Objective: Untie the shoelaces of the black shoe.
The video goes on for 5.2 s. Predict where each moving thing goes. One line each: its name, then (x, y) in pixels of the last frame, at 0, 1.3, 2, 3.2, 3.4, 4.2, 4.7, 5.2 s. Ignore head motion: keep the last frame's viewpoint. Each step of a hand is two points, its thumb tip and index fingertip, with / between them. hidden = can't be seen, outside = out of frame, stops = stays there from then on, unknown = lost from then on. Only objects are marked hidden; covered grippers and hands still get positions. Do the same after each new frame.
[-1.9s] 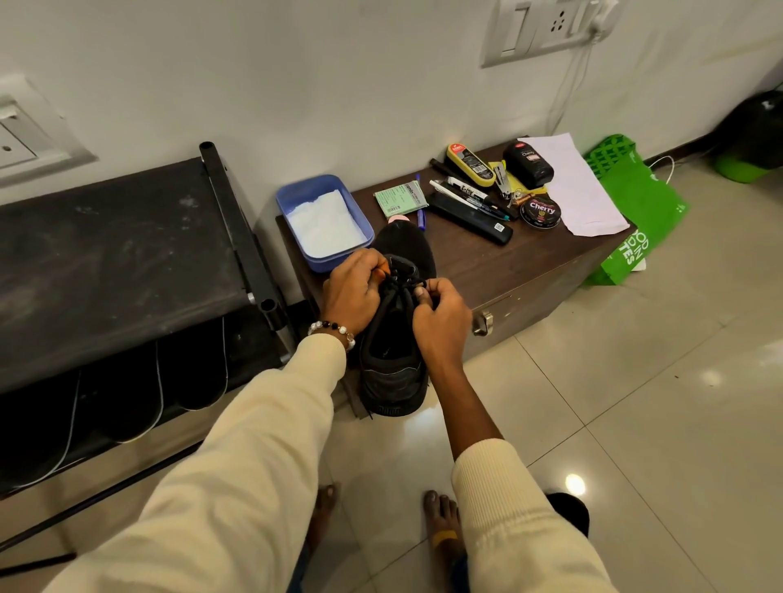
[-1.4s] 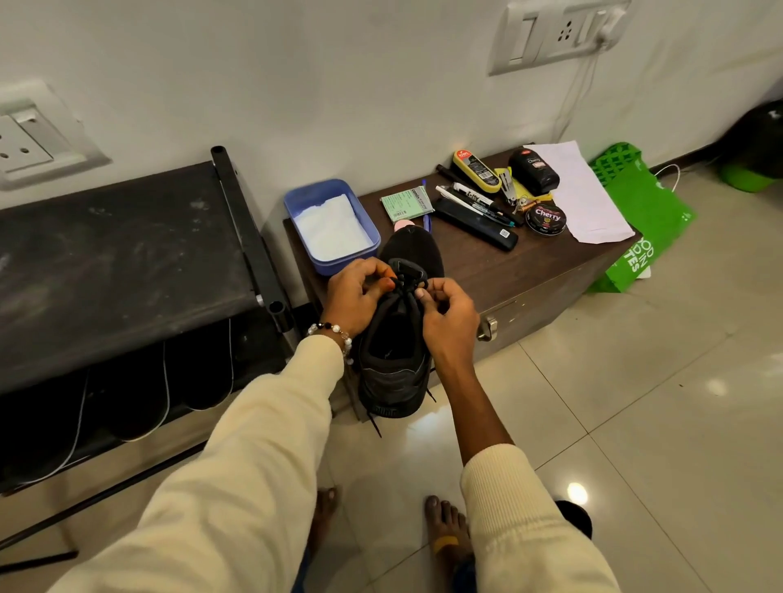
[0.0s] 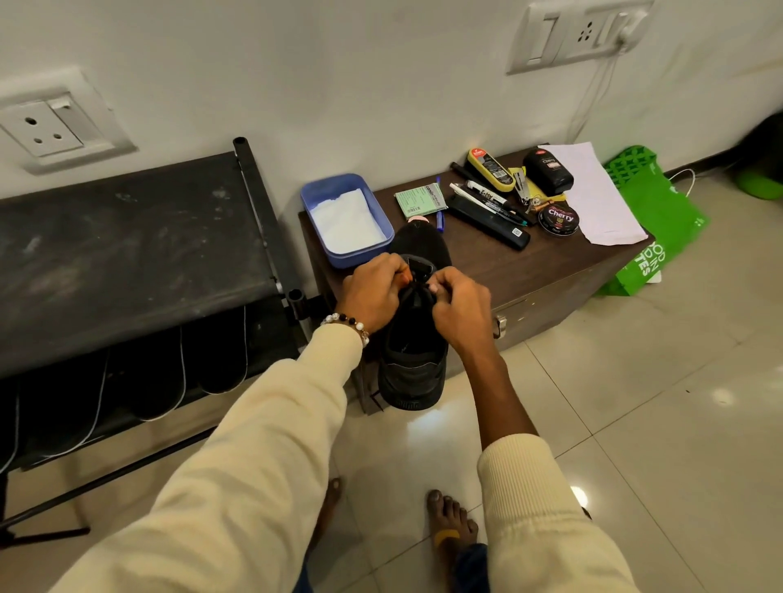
black lace-up shoe: (416, 317) (416, 316) (416, 316) (414, 316) (414, 316) (415, 316) (423, 334) (437, 374)
left hand: (399, 272)/(404, 276) (393, 273)/(395, 277) (391, 273)/(398, 276) (369, 279)/(379, 283) (398, 287)/(399, 284) (378, 264)/(380, 271) (414, 156)/(431, 156) outside
right hand: (439, 287)/(429, 288) (446, 287)/(436, 289) (442, 286)/(432, 291) (460, 289)/(450, 300) (435, 293)/(433, 299) (456, 287)/(456, 300) (492, 162)/(489, 162) outside

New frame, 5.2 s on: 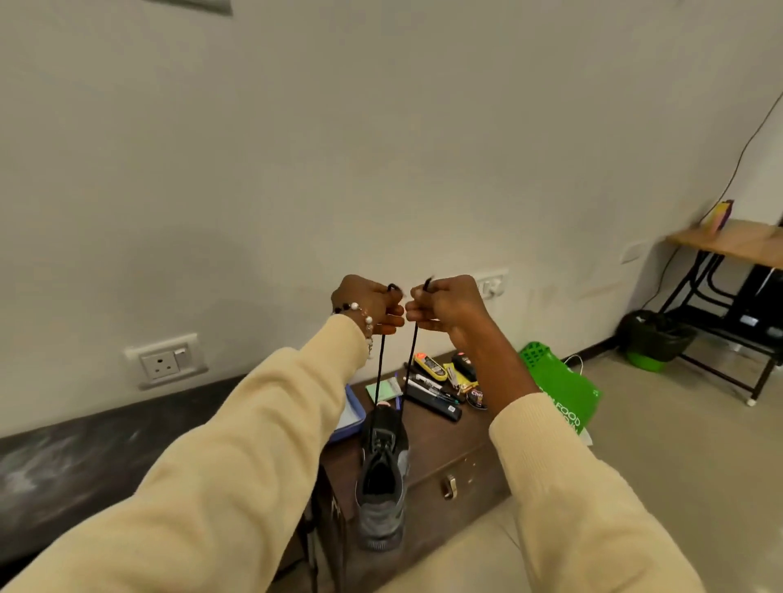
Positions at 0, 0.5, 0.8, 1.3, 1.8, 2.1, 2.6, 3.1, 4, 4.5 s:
left hand: (399, 294)/(394, 299) (417, 282)/(410, 280) (411, 295)/(415, 294) (404, 314)/(407, 306) (378, 302)/(384, 302) (359, 363)/(368, 364) (385, 379)/(386, 378) (366, 386)/(373, 387) (378, 443)/(373, 432) (388, 447)/(366, 409)
right hand: (418, 296)/(413, 297) (404, 263)/(406, 260) (412, 263)/(414, 267) (421, 350)/(422, 338) (385, 346)/(372, 349) (387, 341)/(383, 355) (414, 374)/(404, 382) (386, 401)/(378, 407) (384, 412)/(377, 415) (389, 421)/(383, 418)

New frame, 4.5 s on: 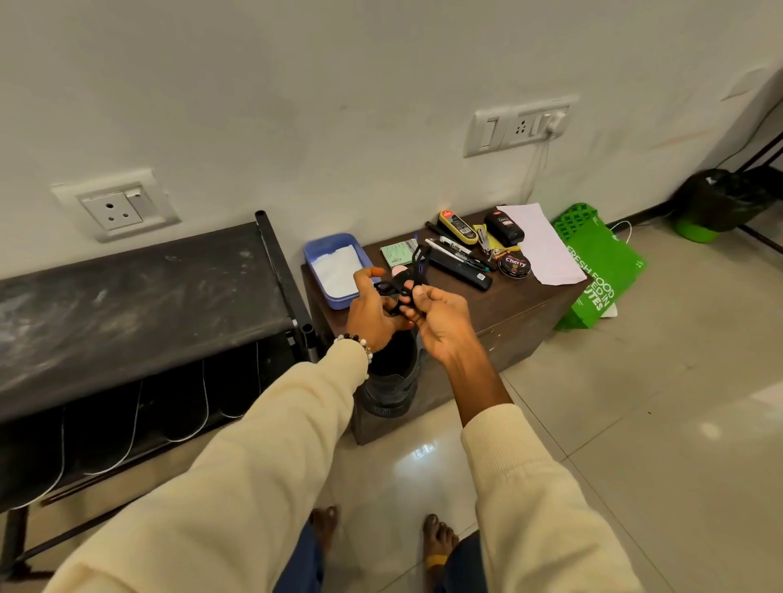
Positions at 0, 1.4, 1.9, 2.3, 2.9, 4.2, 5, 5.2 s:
black lace-up shoe: (395, 345) (400, 342) (402, 340) (401, 340) (401, 339) (568, 458) outside outside
left hand: (409, 321)/(383, 277) (386, 349)/(382, 332) (383, 343)/(370, 330) (384, 344)/(369, 338) (382, 345)/(370, 341) (543, 463)/(511, 466) outside outside
right hand: (412, 291)/(405, 288) (397, 351)/(401, 348) (410, 353)/(390, 347) (397, 344)/(417, 318) (397, 347)/(427, 330) (551, 472)/(571, 472) outside outside

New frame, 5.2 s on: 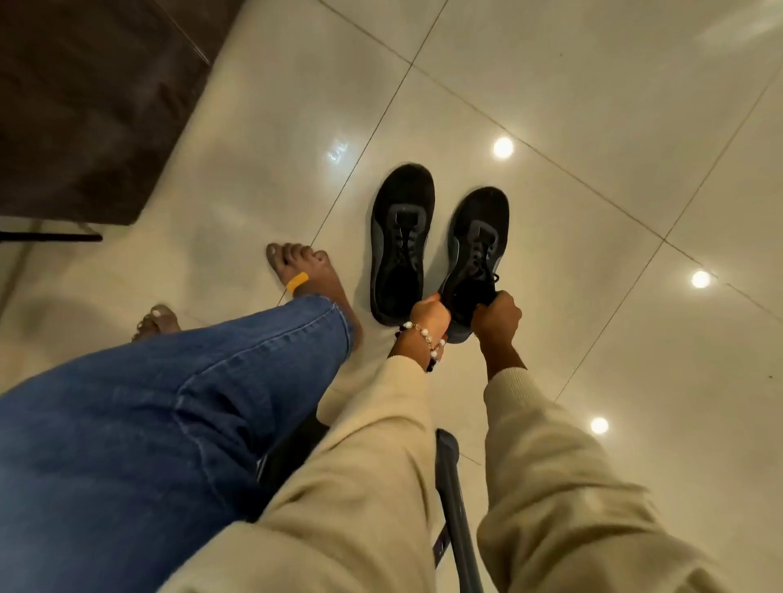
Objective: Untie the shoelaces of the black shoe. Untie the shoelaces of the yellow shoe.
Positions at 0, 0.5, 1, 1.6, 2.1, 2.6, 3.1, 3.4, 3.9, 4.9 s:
black lace-up shoe: (472, 263) (470, 274) (493, 429) hidden hidden hidden hidden hidden hidden hidden
left hand: (439, 312)/(440, 307) (415, 291)/(423, 289) (31, 293)/(81, 249) outside outside outside outside outside outside unknown
right hand: (484, 308)/(490, 306) (484, 302)/(476, 290) (257, 226)/(208, 208) unknown

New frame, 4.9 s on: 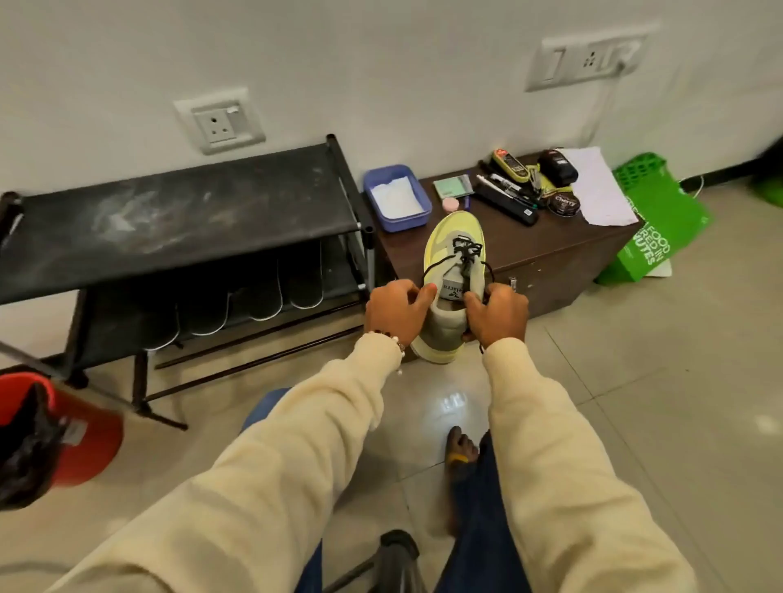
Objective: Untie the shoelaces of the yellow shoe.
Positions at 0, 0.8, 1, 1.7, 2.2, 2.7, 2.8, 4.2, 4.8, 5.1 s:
yellow and grey sneaker: (450, 286) (446, 256) stops
left hand: (432, 282)/(420, 308) (434, 225)/(438, 222) (436, 225)/(441, 221) (435, 219)/(438, 219) (435, 220)/(441, 218) (437, 221)/(440, 220) (434, 219)/(437, 220) (438, 227)/(438, 223) stops
right hand: (467, 292)/(476, 306) (475, 231)/(478, 255) (484, 230)/(476, 229) (465, 228)/(460, 229) (465, 227)/(459, 231) (465, 227)/(460, 233) (468, 228)/(462, 233) (464, 233)/(457, 228) (473, 223)/(470, 225) (464, 227)/(462, 228)

